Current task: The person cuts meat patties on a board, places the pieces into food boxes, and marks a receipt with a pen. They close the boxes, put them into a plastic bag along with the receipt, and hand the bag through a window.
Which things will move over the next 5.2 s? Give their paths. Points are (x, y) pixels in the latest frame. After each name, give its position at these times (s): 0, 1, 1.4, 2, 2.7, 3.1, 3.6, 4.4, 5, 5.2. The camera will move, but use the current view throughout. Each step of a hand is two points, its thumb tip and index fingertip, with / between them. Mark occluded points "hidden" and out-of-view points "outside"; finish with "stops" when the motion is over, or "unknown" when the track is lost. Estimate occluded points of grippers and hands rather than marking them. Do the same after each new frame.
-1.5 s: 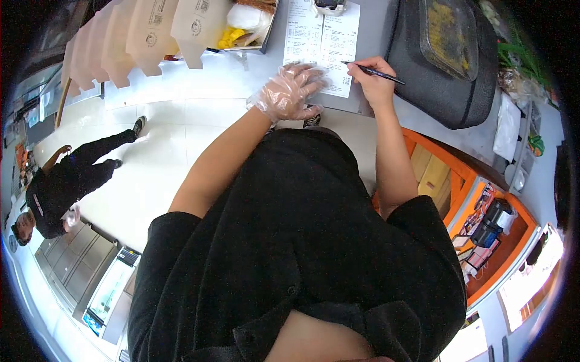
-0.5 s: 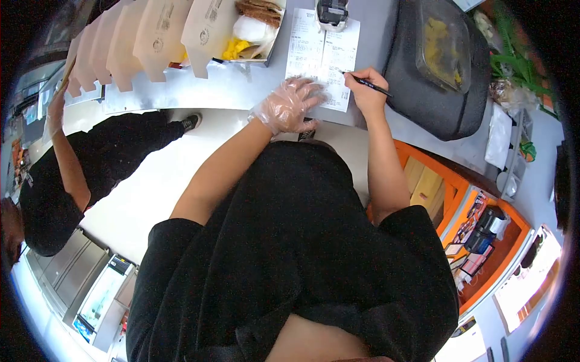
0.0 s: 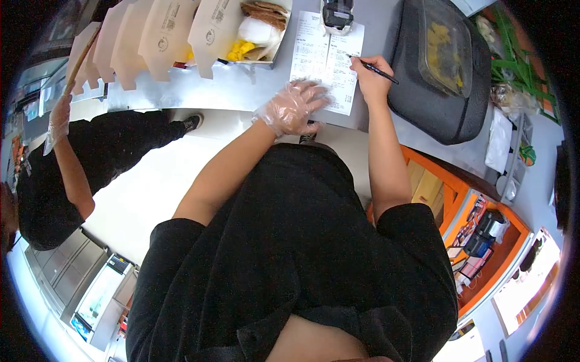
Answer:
black pen: (373, 69) (320, 46) stops
orange Mang Katsu food box: (256, 35) (235, 30) (245, 17) (257, 30) (252, 64) (254, 64) (251, 68) (260, 70) stops
left hand: (321, 124)/(329, 100) (259, 50)/(209, 20) (253, 63)/(222, 36) (275, 81)/(266, 49) (229, 85)/(216, 86) (221, 82)/(220, 86) (224, 89)/(216, 87) (229, 92)/(212, 87) (243, 110)/(228, 68) (242, 107)/(235, 71)
right hand: (352, 59)/(360, 62) (259, 19)/outside (258, 58)/(267, 25) (252, 10)/outside (250, 39)/(272, 35) (254, 42)/(282, 33) (262, 50)/(281, 27) (273, 47)/(283, 30) (286, 89)/(267, 58) (286, 81)/(268, 57)

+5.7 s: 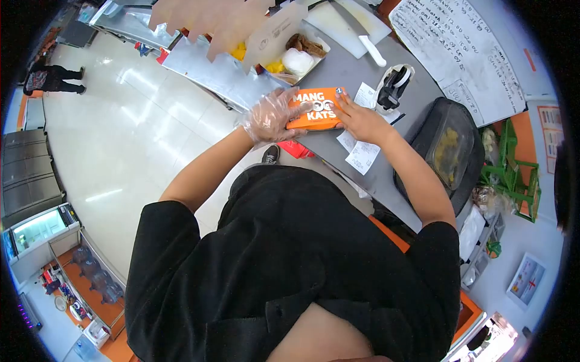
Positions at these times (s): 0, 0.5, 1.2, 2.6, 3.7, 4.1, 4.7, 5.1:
left hand: (303, 132)/(311, 104) (299, 134)/(313, 110) (302, 138)/(318, 111) (317, 131)/(330, 109) (320, 130)/(321, 110) (320, 128)/(320, 106) (271, 64)/(255, 39) (289, 92)/(282, 71)
right hand: (343, 123)/(335, 105) (343, 128)/(331, 111) (346, 130)/(335, 115) (386, 104)/(386, 109) (326, 127)/(327, 129) (339, 128)/(346, 126) (300, 69)/(305, 57) (295, 44)/(301, 19)

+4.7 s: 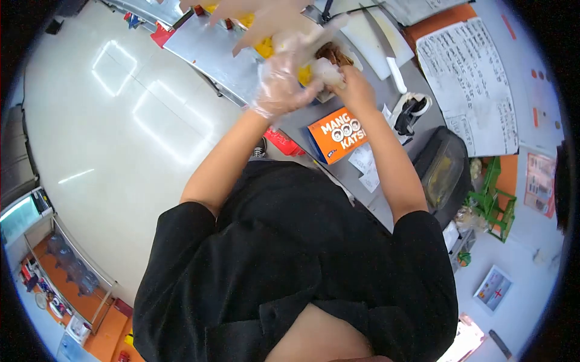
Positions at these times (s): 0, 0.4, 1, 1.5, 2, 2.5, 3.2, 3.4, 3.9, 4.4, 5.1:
orange Mang Katsu food box: (324, 65) (324, 69) (331, 76) (336, 77) (334, 76) (336, 78) (351, 83) (392, 92) (392, 92) (352, 81) (348, 78)
left hand: (316, 82)/(303, 47) (325, 114)/(321, 89) (325, 86)/(312, 85) (330, 81)/(306, 78) (319, 86)/(285, 84) (319, 89)/(306, 91) (318, 92)/(304, 88) (341, 72)/(314, 55) (417, 163)/(422, 142) (330, 111)/(331, 74) (332, 104)/(342, 78)
right hand: (332, 86)/(340, 73) (336, 59)/(348, 32) (342, 64)/(346, 64) (342, 66)/(351, 63) (342, 66)/(350, 66) (344, 62)/(346, 65) (359, 75)/(363, 66) (350, 129)/(356, 120) (450, 94)/(454, 90) (378, 94)/(376, 70) (353, 92)/(341, 69)

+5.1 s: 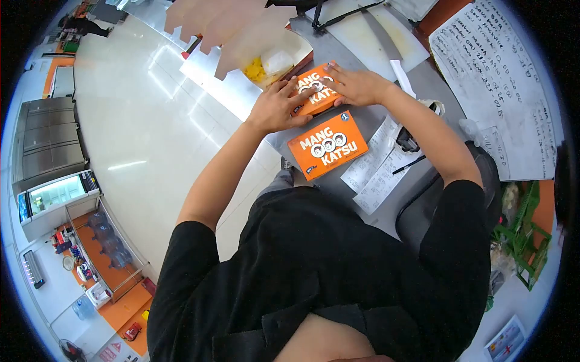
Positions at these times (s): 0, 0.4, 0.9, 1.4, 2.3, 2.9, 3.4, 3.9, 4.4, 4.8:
orange Mang Katsu food box: (317, 90) (321, 91) (317, 90) (316, 93) (345, 76) (347, 76) (348, 76) (347, 79) (347, 79) (352, 83)
left hand: (308, 118)/(317, 90) (307, 121)/(320, 99) (306, 121)/(319, 97) (308, 125)/(318, 107) (341, 100)/(355, 86) (342, 99)/(347, 82) (342, 102)/(347, 85) (344, 105)/(353, 94) (343, 106)/(352, 94) (356, 103)/(352, 93)
right hand: (338, 103)/(323, 80) (353, 103)/(339, 85) (351, 99)/(336, 84) (354, 102)/(331, 93) (425, 136)/(421, 138) (414, 154)/(418, 155) (357, 93)/(374, 85) (352, 100)/(375, 88) (352, 103)/(355, 98) (372, 146)/(378, 144)

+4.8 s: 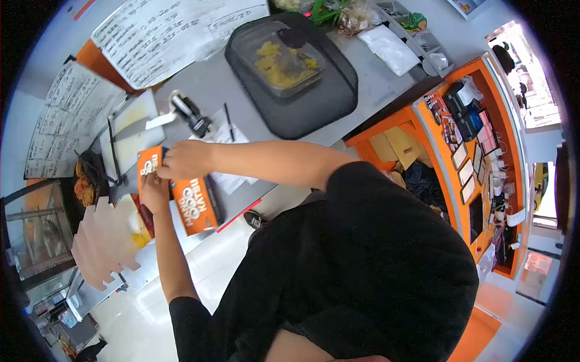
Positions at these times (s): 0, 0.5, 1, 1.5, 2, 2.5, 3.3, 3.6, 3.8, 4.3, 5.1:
clear plastic bag: hidden (388, 49) (387, 50) (414, 1) (368, 124) (343, 154) (326, 186) (322, 190) (322, 188) (327, 190) (318, 203)
left hand: (164, 173)/(157, 174) (182, 182)/(170, 183) (246, 186)/(230, 178) (295, 124)/(277, 115) (356, 133)/(328, 119) (326, 196)/(316, 183) (309, 206)/(305, 200) (304, 189)/(317, 200) (304, 196)/(308, 207) (313, 204)/(302, 210) (296, 203)/(284, 200)
right hand: (172, 176)/(173, 170) (379, 54)/(381, 55) (383, 52)/(382, 52) outside (398, 112)/(385, 102) (364, 111)/(360, 102) (351, 153)/(346, 148) (331, 172)/(328, 154) (342, 163)/(339, 152) (342, 162)/(347, 156) (354, 232)/(344, 228)

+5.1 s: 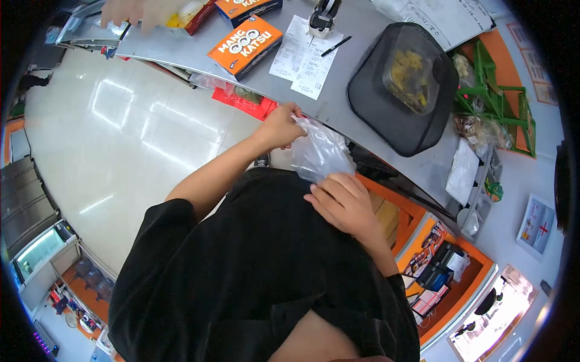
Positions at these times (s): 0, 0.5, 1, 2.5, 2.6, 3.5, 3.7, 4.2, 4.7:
clear plastic bag: (320, 152) (322, 147) (327, 164) (300, 155) (297, 156) (303, 148) stops
left hand: (304, 134)/(300, 122) (298, 122)/(287, 95) (321, 186)/(338, 133) (296, 158)/(315, 126) (296, 156)/(309, 124) (283, 131)/(268, 132) (276, 128)/(259, 130) (301, 138)/(283, 125) (285, 126)/(263, 120)
right hand: (312, 203)/(315, 188) (341, 171)/(346, 159) (352, 180)/(354, 160) (322, 154)/(348, 131) (313, 163)/(324, 151) (342, 142)/(350, 144) (351, 149)/(358, 156) (336, 139)/(344, 139) (342, 148)/(357, 157)

